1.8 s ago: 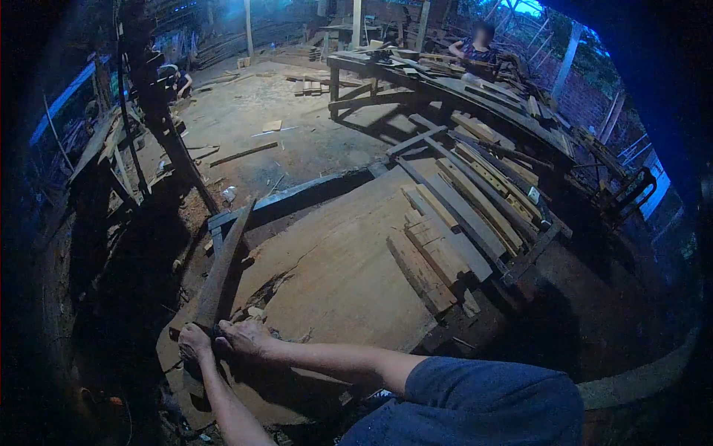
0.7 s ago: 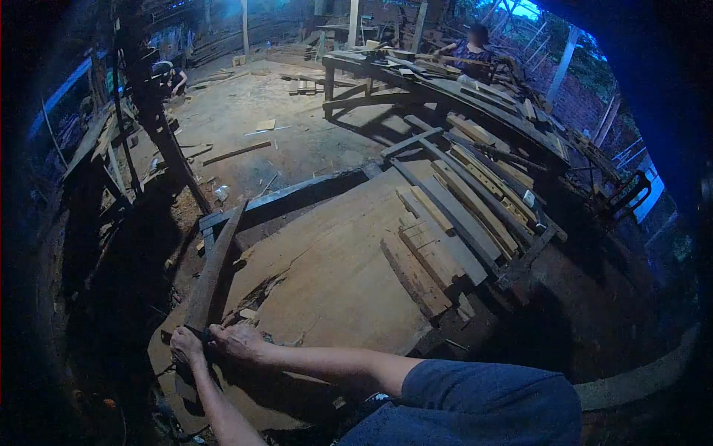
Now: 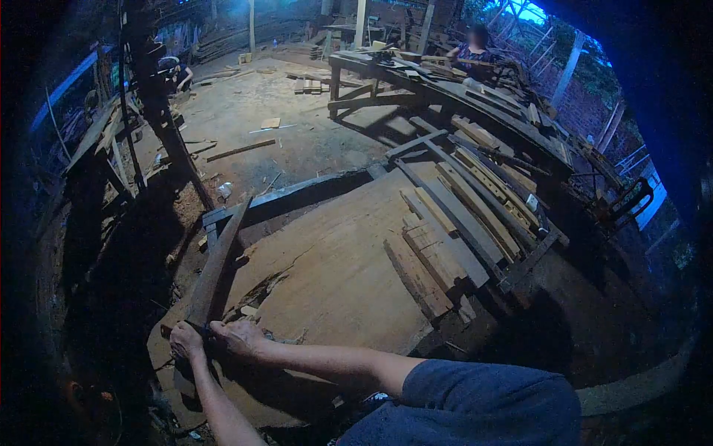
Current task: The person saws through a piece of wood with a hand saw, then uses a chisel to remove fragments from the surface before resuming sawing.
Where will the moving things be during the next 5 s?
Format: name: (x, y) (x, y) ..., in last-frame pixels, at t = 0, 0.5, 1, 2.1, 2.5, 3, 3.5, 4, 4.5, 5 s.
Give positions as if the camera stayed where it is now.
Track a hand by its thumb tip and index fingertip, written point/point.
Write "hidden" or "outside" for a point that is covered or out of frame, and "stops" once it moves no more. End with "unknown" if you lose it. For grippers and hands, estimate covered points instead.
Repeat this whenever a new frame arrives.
long tapered piece of wood: (208, 282) (208, 282) (205, 292) (205, 293) (206, 294) (208, 293) (206, 295) (210, 300) stops
right hand: (222, 335)/(221, 326) (219, 338)/(220, 327) (229, 344)/(225, 335) (226, 339)/(220, 327) (225, 335)/(222, 328) (224, 340)/(221, 330) (227, 341)/(225, 334) (233, 348)/(228, 338) stops

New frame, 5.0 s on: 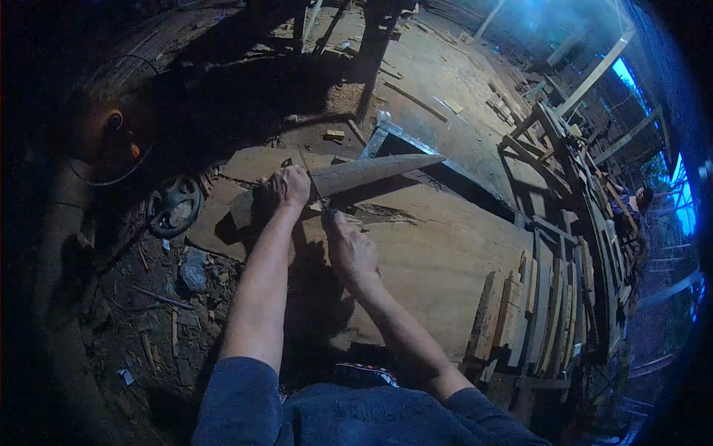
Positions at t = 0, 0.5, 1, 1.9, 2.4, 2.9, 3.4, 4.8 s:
right hand: (333, 228)/(337, 223) (334, 226)/(339, 222) (333, 221)/(337, 216) (328, 214)/(332, 210) (331, 215)/(335, 211) (327, 211)/(332, 207) stops

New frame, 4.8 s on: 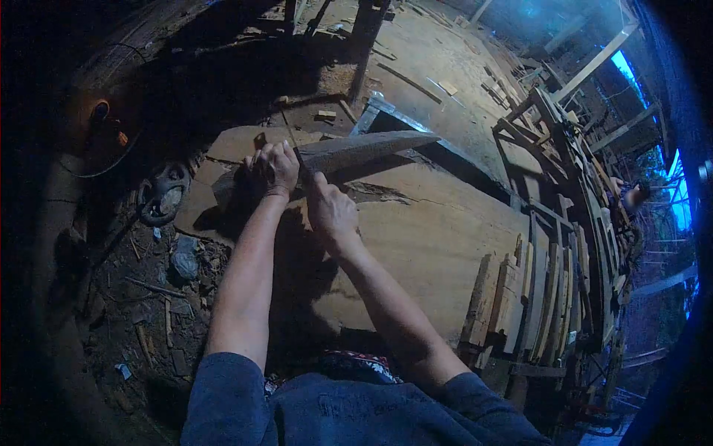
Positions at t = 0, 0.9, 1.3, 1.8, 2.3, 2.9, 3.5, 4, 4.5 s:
narrow-bladed hand saw: (306, 171) (303, 166) (306, 171) (308, 181) (311, 185) (329, 210) (318, 177) stops
right hand: (315, 188)/(322, 187) (316, 187)/(321, 186) (316, 190)/(319, 187) (319, 196)/(322, 195) (323, 208)/(328, 204) (341, 241)/(344, 227) (330, 204)/(337, 204) (327, 211)/(331, 207) (326, 207)/(328, 197)

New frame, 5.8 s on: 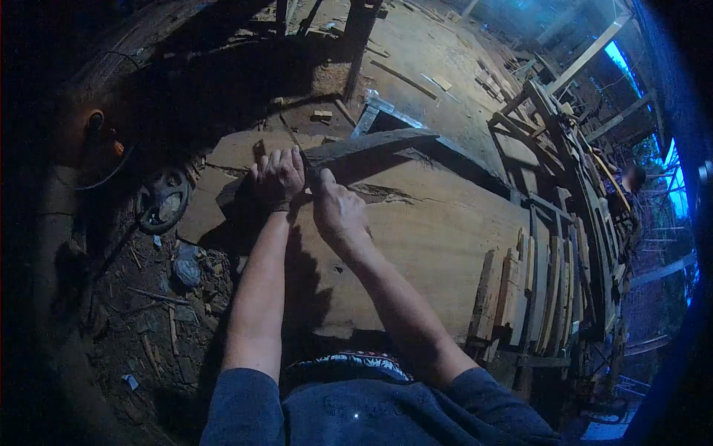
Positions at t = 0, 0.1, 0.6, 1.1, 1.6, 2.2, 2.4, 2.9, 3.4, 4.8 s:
narrow-bladed hand saw: (311, 171) (310, 171) (314, 176) (316, 176) (315, 174) (311, 171) (322, 192) (319, 186) stops
right hand: (325, 194)/(328, 185) (328, 203)/(330, 195) (326, 196)/(329, 189) (330, 199)/(333, 191) (329, 200)/(332, 196) (324, 190)/(328, 188) (330, 207)/(332, 203) (327, 205)/(332, 203) (330, 209)/(336, 206) (321, 215)/(335, 202)

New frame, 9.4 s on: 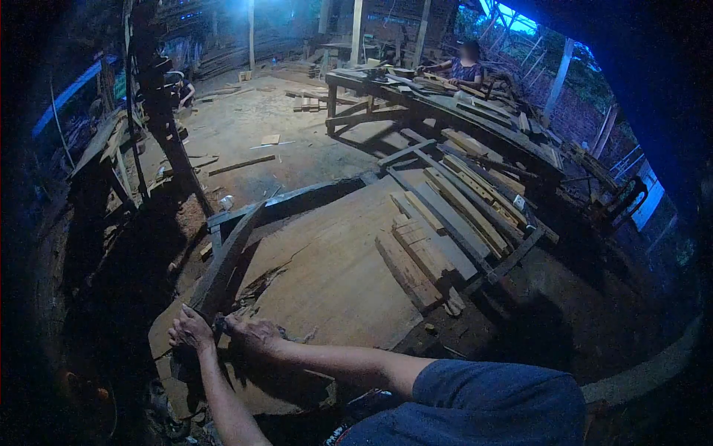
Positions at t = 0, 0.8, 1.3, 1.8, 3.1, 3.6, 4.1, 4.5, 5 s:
long tapered piece of wood: (216, 281) (215, 292) (213, 291) (218, 291) (212, 292) stops

